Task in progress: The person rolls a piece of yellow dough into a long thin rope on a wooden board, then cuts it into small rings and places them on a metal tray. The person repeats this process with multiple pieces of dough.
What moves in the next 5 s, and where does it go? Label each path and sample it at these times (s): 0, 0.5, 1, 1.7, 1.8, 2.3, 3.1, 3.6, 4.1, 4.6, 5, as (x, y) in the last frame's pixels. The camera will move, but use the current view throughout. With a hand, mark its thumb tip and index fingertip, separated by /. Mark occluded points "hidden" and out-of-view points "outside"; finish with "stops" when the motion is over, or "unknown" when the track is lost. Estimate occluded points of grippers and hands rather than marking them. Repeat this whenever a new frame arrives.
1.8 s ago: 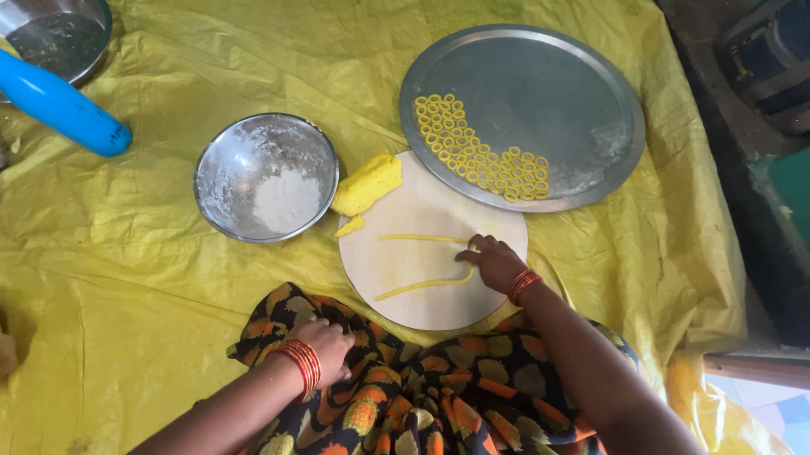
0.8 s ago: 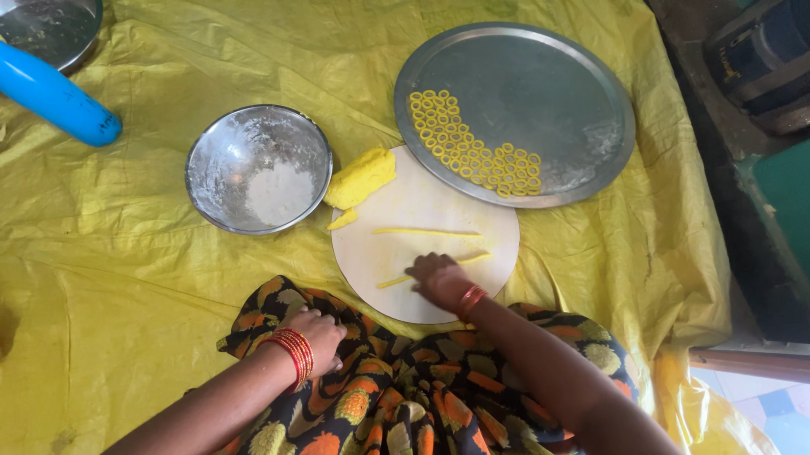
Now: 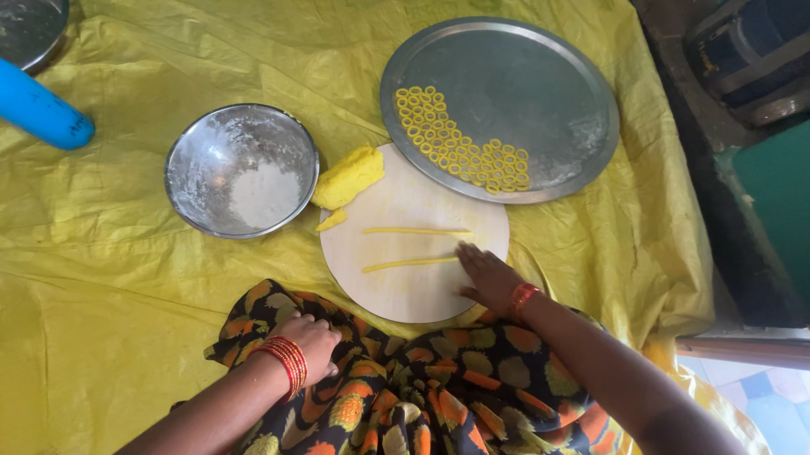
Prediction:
right hand: (457, 290)/(459, 248) (451, 282)/(461, 238) (460, 319)/(463, 275) (440, 306)/(444, 260) (445, 323)/(446, 276) (420, 286)/(429, 237) (410, 287)/(420, 240) (421, 337)/(420, 287) (406, 304)/(410, 256) (403, 326)/(398, 276) (400, 320)/(396, 269)

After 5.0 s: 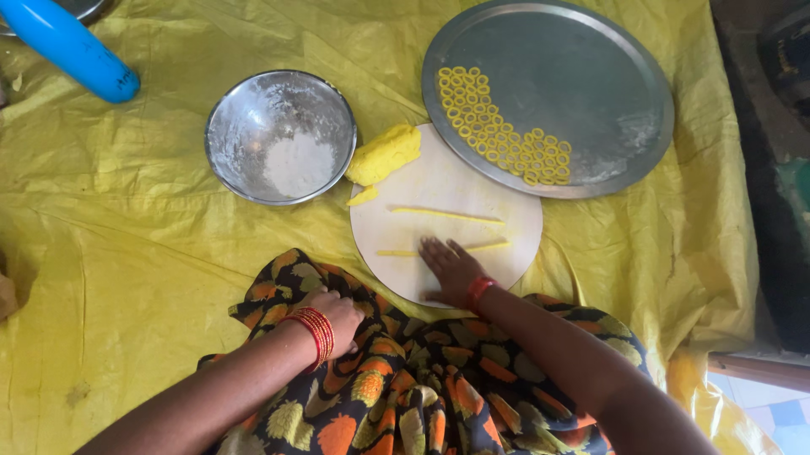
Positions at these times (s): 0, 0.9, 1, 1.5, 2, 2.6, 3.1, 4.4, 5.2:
thin yellow dough rope: (442, 252) (441, 258) (441, 265) (438, 244) (441, 269) (438, 241) (437, 231) stops
right hand: (420, 297)/(420, 246) (413, 316)/(406, 265) (412, 329)/(405, 275) (380, 284)/(384, 234) (384, 330)/(376, 278) (368, 291)/(372, 242) (358, 263)/(374, 217) (421, 264)/(435, 217) (438, 265)/(451, 220)

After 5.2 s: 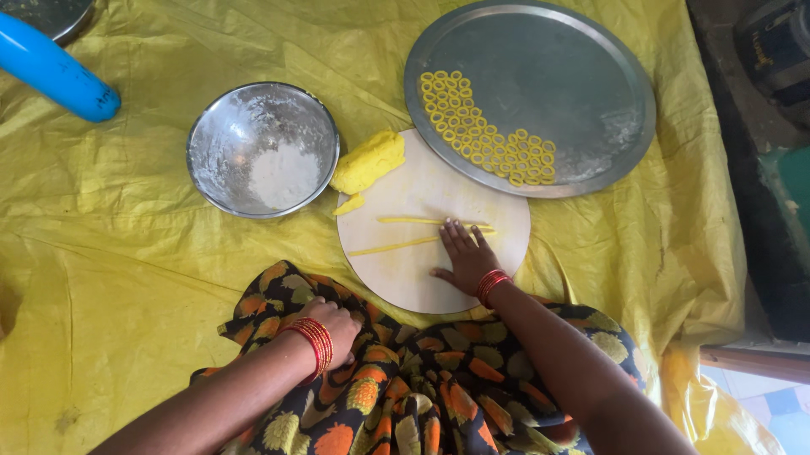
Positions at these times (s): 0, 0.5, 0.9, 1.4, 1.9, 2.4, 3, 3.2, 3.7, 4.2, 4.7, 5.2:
thin yellow dough rope: (423, 240) (429, 261) (429, 248) (431, 266) (430, 253) (433, 263) (430, 266) (427, 250) (429, 247) (431, 253) (427, 243) (430, 254)
right hand: (430, 272)/(442, 226) (423, 319)/(428, 271) (413, 291)/(424, 242) (454, 314)/(460, 267) (449, 292)/(460, 247) (464, 302)/(476, 259) (466, 305)/(475, 262) (459, 279)/(470, 237) (478, 284)/(491, 244) (484, 292)/(496, 252) (480, 281)/(495, 240) (468, 294)/(483, 248)

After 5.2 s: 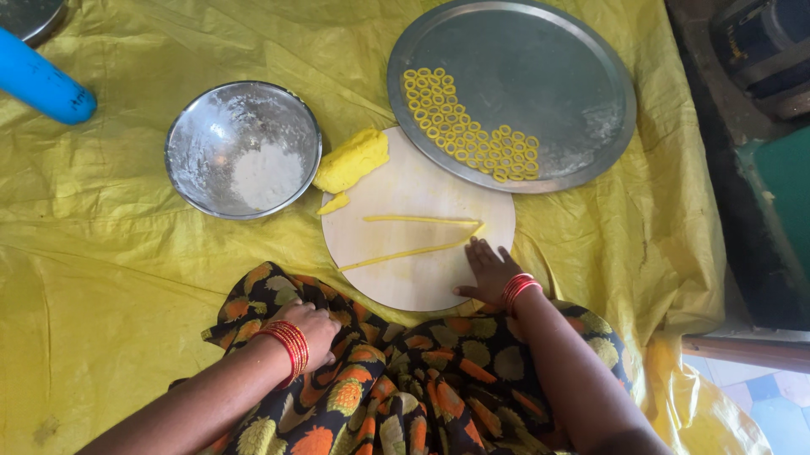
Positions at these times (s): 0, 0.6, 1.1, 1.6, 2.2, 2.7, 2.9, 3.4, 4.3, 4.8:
thin yellow dough rope: (420, 219) (420, 219) (422, 207) (427, 221) (430, 223) (428, 224) (425, 215) (426, 233) (419, 240) (413, 244)
right hand: (454, 291)/(469, 245) (470, 267)/(486, 236) (442, 240)/(461, 200) (453, 261)/(466, 219) (438, 263)/(449, 221) (413, 256)/(426, 211) (407, 235)/(422, 193) (407, 279)/(414, 234) (395, 283)/(400, 237) (389, 294)/(392, 249)

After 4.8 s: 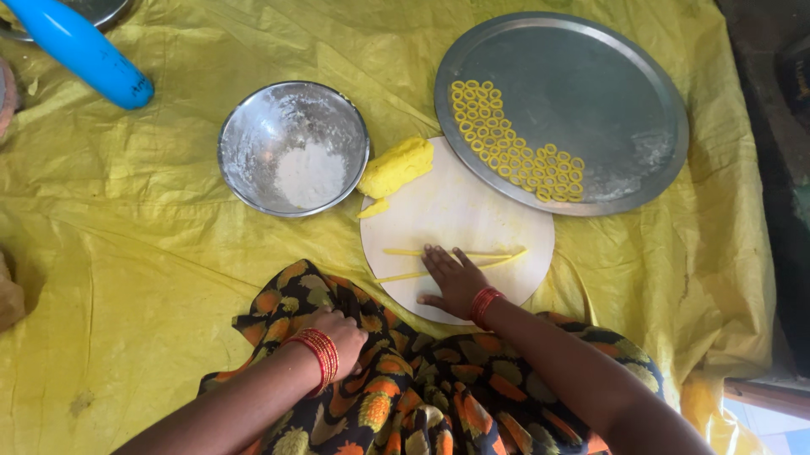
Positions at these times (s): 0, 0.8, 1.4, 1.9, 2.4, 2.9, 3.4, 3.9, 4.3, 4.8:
thin yellow dough rope: (448, 253) (441, 257) (439, 242) (437, 257) (439, 250) (435, 257) (435, 256) (434, 247) (433, 250) (437, 231)
right hand: (418, 300)/(424, 254) (397, 300)/(405, 253) (391, 263)/(406, 219) (379, 312)/(387, 260) (374, 298)/(382, 247) (360, 301)/(368, 254) (356, 310)/(367, 260) (397, 286)/(409, 240) (421, 305)/(432, 259) (408, 268)/(424, 223)

